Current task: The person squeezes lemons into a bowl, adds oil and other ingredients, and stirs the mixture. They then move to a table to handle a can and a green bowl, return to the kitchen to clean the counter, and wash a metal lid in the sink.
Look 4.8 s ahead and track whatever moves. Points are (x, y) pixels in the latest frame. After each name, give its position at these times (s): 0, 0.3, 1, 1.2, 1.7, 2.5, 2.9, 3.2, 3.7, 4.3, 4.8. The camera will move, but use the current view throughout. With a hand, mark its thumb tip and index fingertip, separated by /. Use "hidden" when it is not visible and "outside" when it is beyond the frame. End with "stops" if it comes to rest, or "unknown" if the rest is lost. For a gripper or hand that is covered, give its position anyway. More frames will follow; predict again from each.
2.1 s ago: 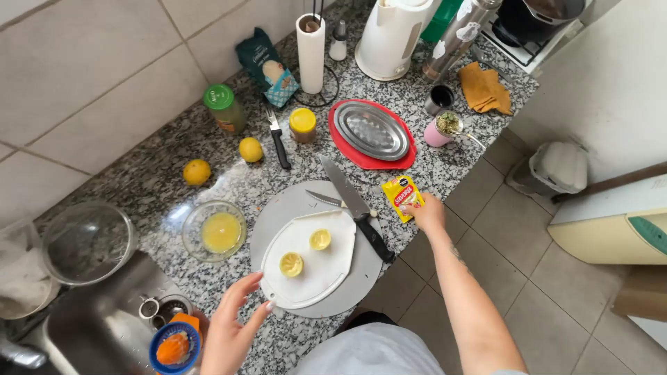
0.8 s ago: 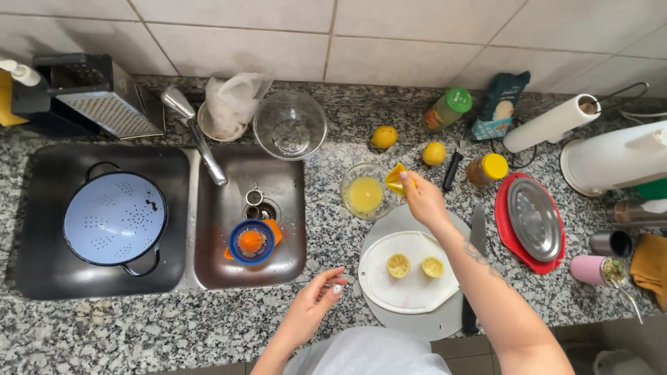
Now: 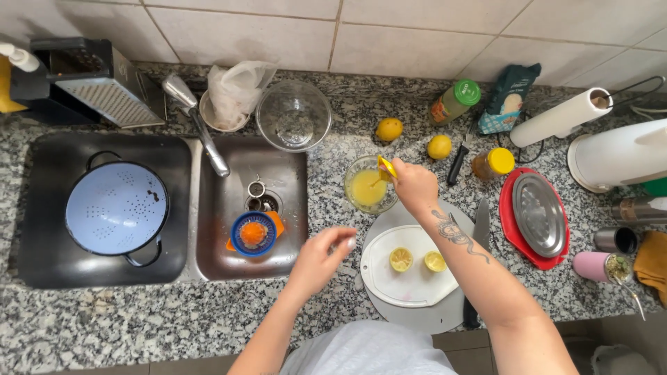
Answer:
yellow condiment packet: (386, 169) (385, 172) (386, 175) (385, 174) (383, 177) (387, 179) (395, 183) (396, 183) (393, 179) (386, 179) (387, 178)
left hand: (354, 242)/(357, 231) (363, 184)/(365, 171) (379, 180)/(379, 174) (376, 172)/(378, 174) (374, 176)/(374, 177) (343, 178)/(355, 166) (341, 193)/(351, 182) (343, 194)/(352, 182) (385, 176)/(380, 178) (376, 171)/(378, 177) (371, 170)/(375, 173)
right hand: (390, 173)/(398, 172) (393, 182)/(398, 176) (398, 183)/(396, 178) (399, 180)/(395, 177) (403, 182)/(394, 178) (403, 190)/(396, 176) (410, 189)/(404, 179) (412, 191)/(407, 180) (402, 188)/(395, 183) (399, 183)/(395, 183) (394, 183)/(390, 180)

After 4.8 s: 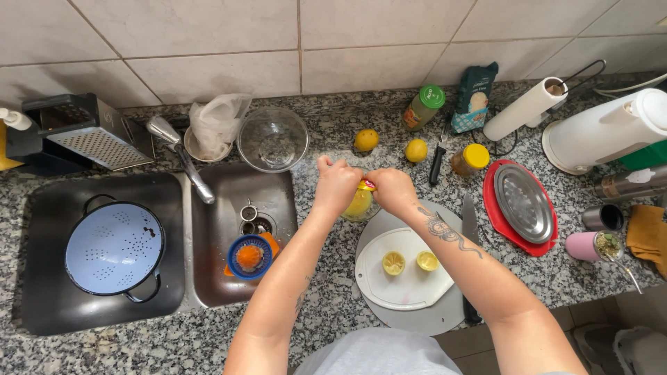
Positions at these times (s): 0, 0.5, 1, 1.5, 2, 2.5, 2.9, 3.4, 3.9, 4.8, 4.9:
yellow condiment packet: (367, 184) (367, 183) (363, 187) (377, 192) (398, 169) (401, 86) (401, 103) (414, 108) stops
left hand: (351, 178)/(355, 181) (351, 178)/(352, 182) (339, 191)/(348, 169) (324, 198)/(335, 186) (394, 175)/(391, 179) (389, 98)/(388, 95) (399, 111)/(396, 104) (431, 161)/(428, 139) (277, 327)/(279, 309) (592, 352)/(598, 333) (598, 300)/(596, 283)
right hand: (374, 189)/(370, 186) (372, 186)/(364, 181) (379, 192)/(371, 182) (392, 190)/(380, 179) (401, 170)/(398, 167) (451, 136)/(454, 128) (427, 122)/(448, 104) (403, 177)/(403, 159) (429, 315)/(416, 306) outside outside

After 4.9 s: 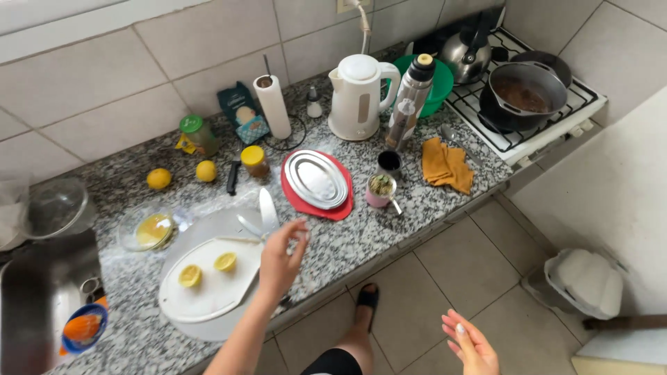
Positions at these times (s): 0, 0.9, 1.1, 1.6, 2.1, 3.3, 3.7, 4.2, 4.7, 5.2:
salt shaker: (314, 102) (311, 122) (325, 188) (294, 305) (136, 188) (108, 185) (88, 191) (94, 192) (170, 183) (163, 158)
left hand: (306, 236)/(305, 223) (323, 120)/(304, 99) (342, 191)/(328, 169) (288, 337)/(264, 316) outside outside outside outside outside (135, 361)/(143, 345)
right hand: (460, 327)/(451, 314) (523, 229)/(514, 226) (455, 231)/(441, 236) (301, 295)/(282, 303) (119, 199)/(123, 173) (97, 195)/(97, 170) (76, 200)/(77, 176) (84, 202)/(88, 175) (159, 179)/(188, 171) (164, 169)/(176, 150)

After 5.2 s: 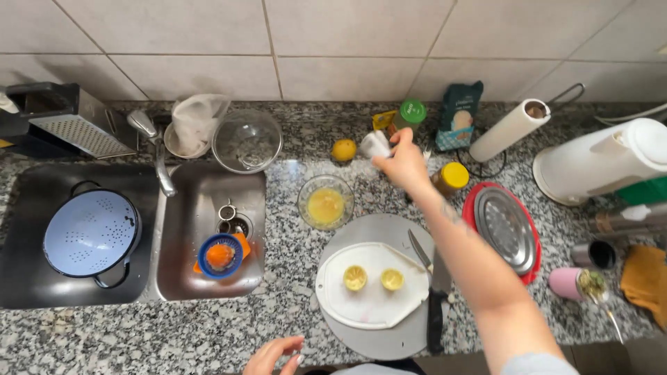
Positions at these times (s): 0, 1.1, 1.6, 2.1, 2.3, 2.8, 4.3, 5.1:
salt shaker: (377, 147) (385, 136) stops
whole lemon, darker yellow: (344, 150) (348, 133) (353, 125) (355, 133) stops
whole lemon, lighter yellow: hidden (360, 155) (364, 139) (365, 150) stops
plastic bottle of cooking oil: hidden hidden hidden hidden hidden hidden (285, 331) outside
yellow bottle cap: hidden hidden hidden hidden hidden hidden (270, 343) outside
white cabinet door: hidden hidden hidden hidden hidden (227, 363) hidden outside
left hand: (297, 355)/(304, 339) (348, 142)/(350, 118) (363, 152)/(358, 117) (294, 310)/(302, 309) outside outside (279, 342)/(275, 332) outside
right hand: (376, 161)/(394, 143) (364, 169)/(364, 146) (370, 156)/(370, 133) (383, 245)/(378, 237) (349, 294)/(343, 291) outside unknown

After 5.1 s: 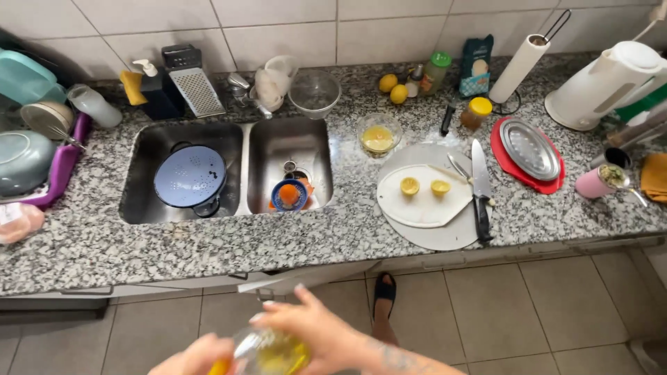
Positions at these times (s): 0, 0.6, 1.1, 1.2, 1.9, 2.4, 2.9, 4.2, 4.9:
plastic bottle of cooking oil: (271, 353) (428, 192) (432, 168) (429, 156) (439, 154) (449, 139) (448, 145) (442, 136) (426, 204)
yellow bottle cap: (220, 367) (375, 134) (334, 177) (329, 179) (322, 178) (320, 181) (323, 182) (332, 174) (349, 136)
left hand: (242, 369)/(235, 356) (380, 135)/(368, 148) (339, 176)/(335, 190) (334, 178)/(329, 193) (328, 177)/(322, 190) (327, 180)/(321, 194) (329, 181)/(323, 195) (338, 174)/(332, 186) (351, 152)/(349, 135)
right hand: outside/(256, 327) (435, 181)/(433, 141) (424, 152)/(422, 119) (417, 140)/(416, 108) (419, 137)/(419, 102) (427, 124)/(433, 88) (426, 129)/(429, 93) (416, 114)/(433, 77) (408, 181)/(422, 141)

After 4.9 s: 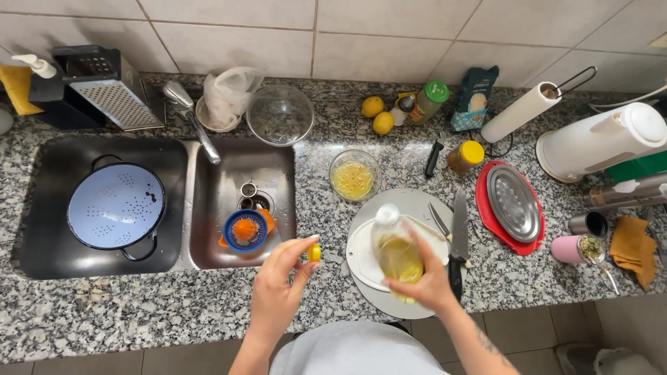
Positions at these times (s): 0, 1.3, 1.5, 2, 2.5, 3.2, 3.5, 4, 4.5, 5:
plastic bottle of cooking oil: (399, 257) (393, 253) (374, 140) (331, 103) (320, 103) (320, 103) (320, 103) hidden hidden hidden
yellow bottle cap: (314, 252) (437, 212) (419, 103) (372, 53) (408, 59) hidden hidden hidden hidden hidden
white cutlery drawer: hidden hidden hidden hidden hidden (579, 283) (600, 311) (647, 363) (628, 353) (638, 357)
left hand: (316, 265)/(316, 239) (437, 226)/(446, 202) (421, 116)/(424, 103) (374, 60)/(364, 53) (493, 317)/(523, 304) (615, 372)/(611, 356) outside/(612, 364) outside outside outside
right hand: (383, 282)/(405, 224) (411, 277)/(440, 211) (478, 225)/(509, 190) (515, 274)/(529, 258) (493, 311)/(481, 304) (559, 296)/(556, 278) (588, 356)/(584, 332) outside (666, 361)/(652, 334) outside

